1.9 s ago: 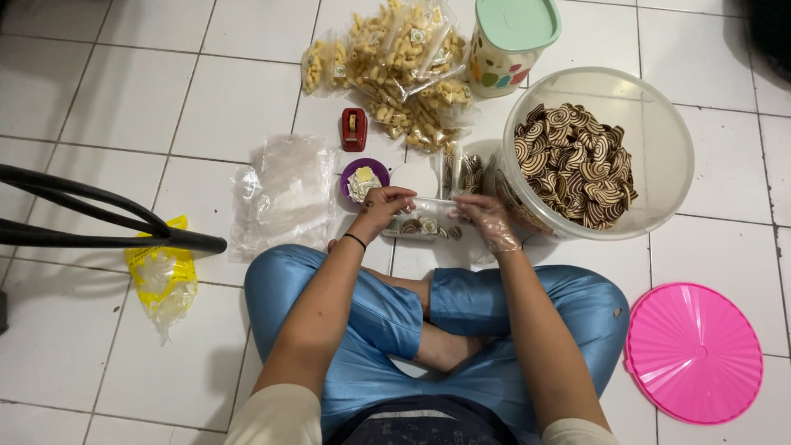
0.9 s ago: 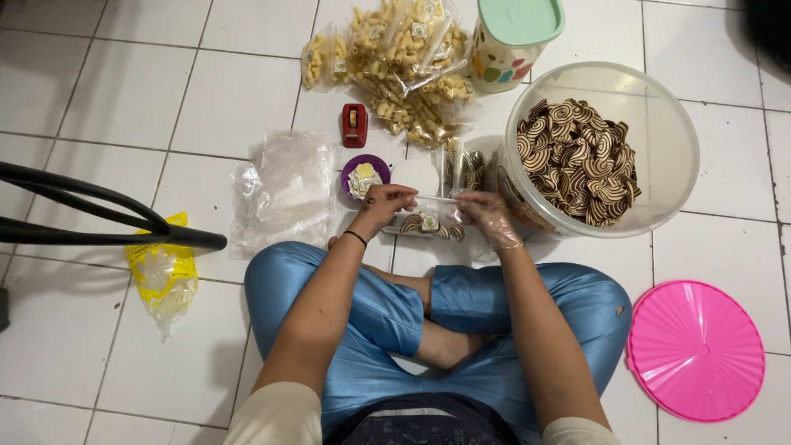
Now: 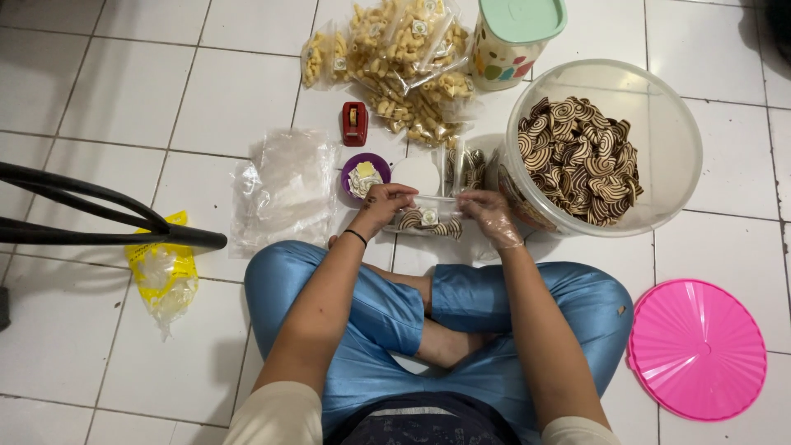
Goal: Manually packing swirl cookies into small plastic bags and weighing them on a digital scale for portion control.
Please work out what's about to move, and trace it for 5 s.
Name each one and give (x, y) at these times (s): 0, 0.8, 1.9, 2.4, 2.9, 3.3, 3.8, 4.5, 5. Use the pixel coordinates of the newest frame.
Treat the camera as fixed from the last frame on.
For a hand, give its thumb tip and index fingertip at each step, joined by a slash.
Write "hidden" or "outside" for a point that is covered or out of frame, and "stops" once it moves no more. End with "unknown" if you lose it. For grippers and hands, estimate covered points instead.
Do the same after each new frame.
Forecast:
small clear bag of swirl cookies: (429, 216) (428, 230) (420, 210) (428, 199) (430, 197) (426, 201) (426, 202) stops
left hand: (410, 199)/(416, 191) (424, 221)/(425, 214) (409, 184)/(409, 191) (359, 154)/(355, 157) (358, 130)/(349, 131) (355, 130)/(359, 134) (352, 133)/(350, 134) (354, 153)/(354, 155) (352, 155)/(352, 157)
right hand: (458, 202)/(459, 195) (443, 225)/(440, 216) (439, 199)/(439, 195) (449, 188)/(452, 187) (448, 187)/(450, 187) (444, 191)/(446, 189) (444, 190)/(447, 189) (442, 195)/(444, 195) (438, 196)/(439, 196)

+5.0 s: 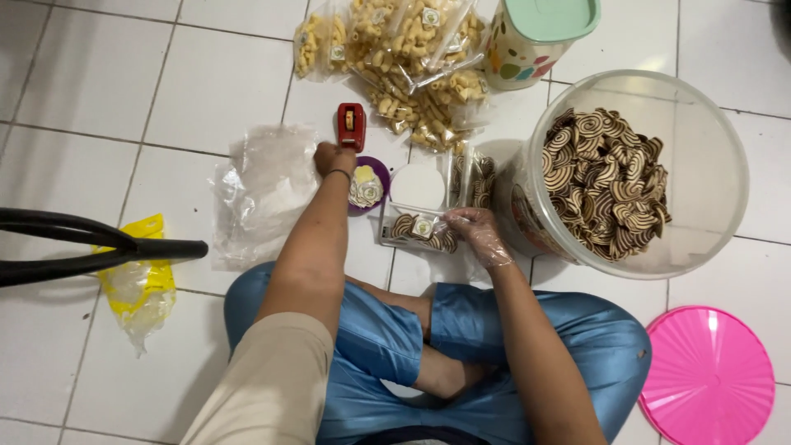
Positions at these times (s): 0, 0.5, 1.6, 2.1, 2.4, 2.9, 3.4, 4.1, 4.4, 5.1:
small clear bag of swirl cookies: (424, 229) (426, 224) (431, 221) (439, 225) (440, 224) (439, 228) (438, 228) (438, 231) (432, 234) (428, 235)
left hand: (346, 154)/(346, 156) (338, 143)/(342, 149) (407, 200)/(411, 190) (432, 217)/(431, 187) (432, 221)/(429, 197) (429, 218)/(420, 200) (430, 219)/(410, 201) (428, 221)/(430, 220) (425, 227)/(427, 227) (419, 228)/(423, 229)

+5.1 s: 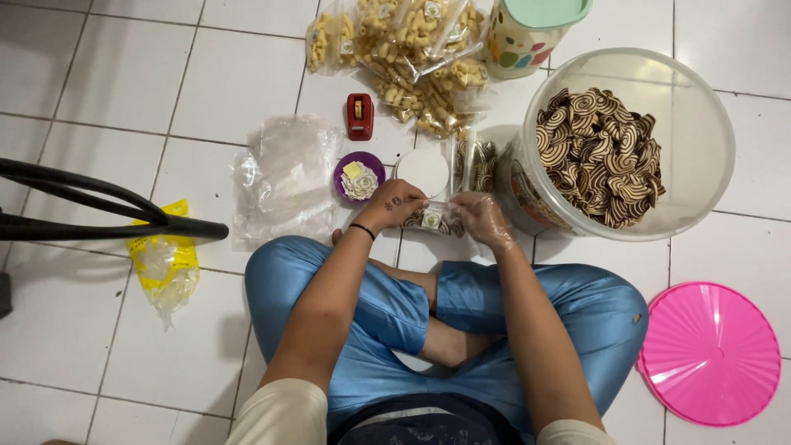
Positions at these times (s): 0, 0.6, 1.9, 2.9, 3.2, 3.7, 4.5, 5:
small clear bag of swirl cookies: (433, 218) (429, 207) (480, 164) stops
empty clear plastic bag: hidden hidden hidden hidden hidden (278, 185) (422, 213) (450, 215)
left hand: (423, 204)/(427, 206) (416, 178)/(415, 180) (423, 193)/(425, 195) (282, 168)/(286, 169) (267, 207)/(259, 205) (266, 214)/(261, 213) (386, 162)/(382, 163) (417, 183)/(423, 193)
right hand: (448, 209)/(445, 204) (462, 207)/(462, 204) (474, 190)/(476, 191) (411, 213)/(410, 206) (306, 224)/(301, 199) (289, 214)/(295, 212) (462, 170)/(431, 204) (477, 197)/(479, 210)

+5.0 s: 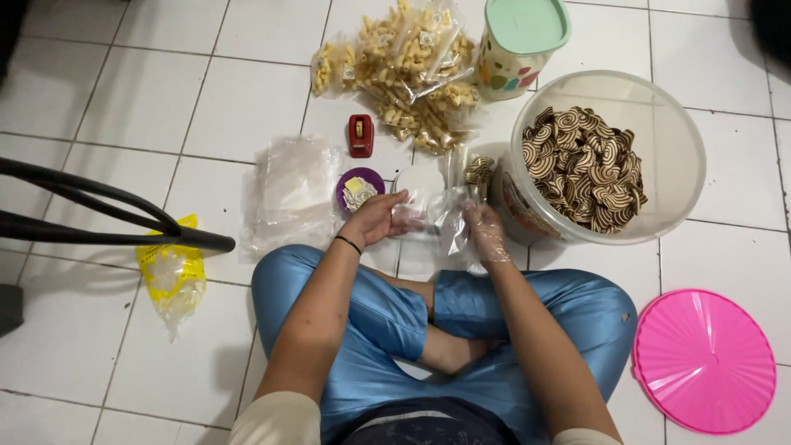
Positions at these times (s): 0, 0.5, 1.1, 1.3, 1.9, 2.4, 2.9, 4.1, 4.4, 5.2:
empty clear plastic bag: (439, 222) (436, 212) (430, 205) (433, 222) (418, 231) (420, 228) (423, 239) (428, 235) (428, 229) (430, 228)
left hand: (405, 191)/(412, 200) (407, 193)/(404, 208) (397, 191)/(387, 185) (425, 199)/(407, 207) (425, 207)/(422, 224) (422, 195)/(415, 220) (429, 208)/(426, 231) (430, 223)/(426, 241) (432, 229)/(424, 245) (440, 229)/(430, 240)
right hand: (464, 205)/(466, 218) (462, 206)/(466, 215) (469, 201)/(469, 203) (459, 210)/(464, 213) (423, 235)/(428, 223) (428, 227)/(434, 213) (428, 230)/(430, 227) (440, 237)/(446, 218) (443, 219)/(452, 226) (457, 211)/(458, 234)

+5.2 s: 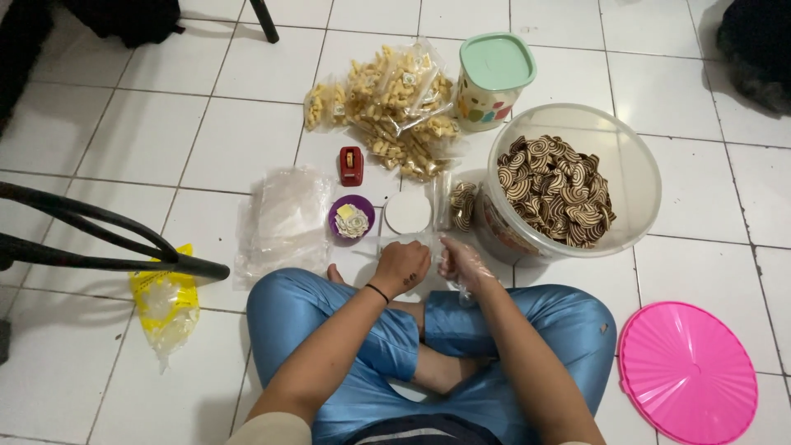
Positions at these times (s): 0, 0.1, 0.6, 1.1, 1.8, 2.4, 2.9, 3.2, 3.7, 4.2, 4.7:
empty clear plastic bag: (418, 252) (419, 251) (414, 234) (411, 231) (408, 230) (420, 241) (419, 240) (420, 240) (419, 244) (422, 251) (426, 254)
left hand: (427, 252)/(417, 263) (427, 254)/(419, 263) (424, 250)/(416, 262) (429, 250)/(418, 261) (397, 212)/(383, 212) (406, 221)/(412, 227) (398, 218)/(408, 222) (396, 217)/(406, 221) (403, 218)/(412, 223) (410, 224)/(418, 226) (413, 225)/(423, 228)
right hand: (443, 237)/(445, 258) (437, 237)/(436, 252) (426, 260)/(420, 254) (421, 261)/(420, 249) (422, 255)/(431, 216) (429, 247)/(429, 236) (433, 244)/(422, 234) (430, 248)/(435, 221) (429, 248)/(427, 224) (427, 245)/(413, 233) (423, 253)/(417, 223)

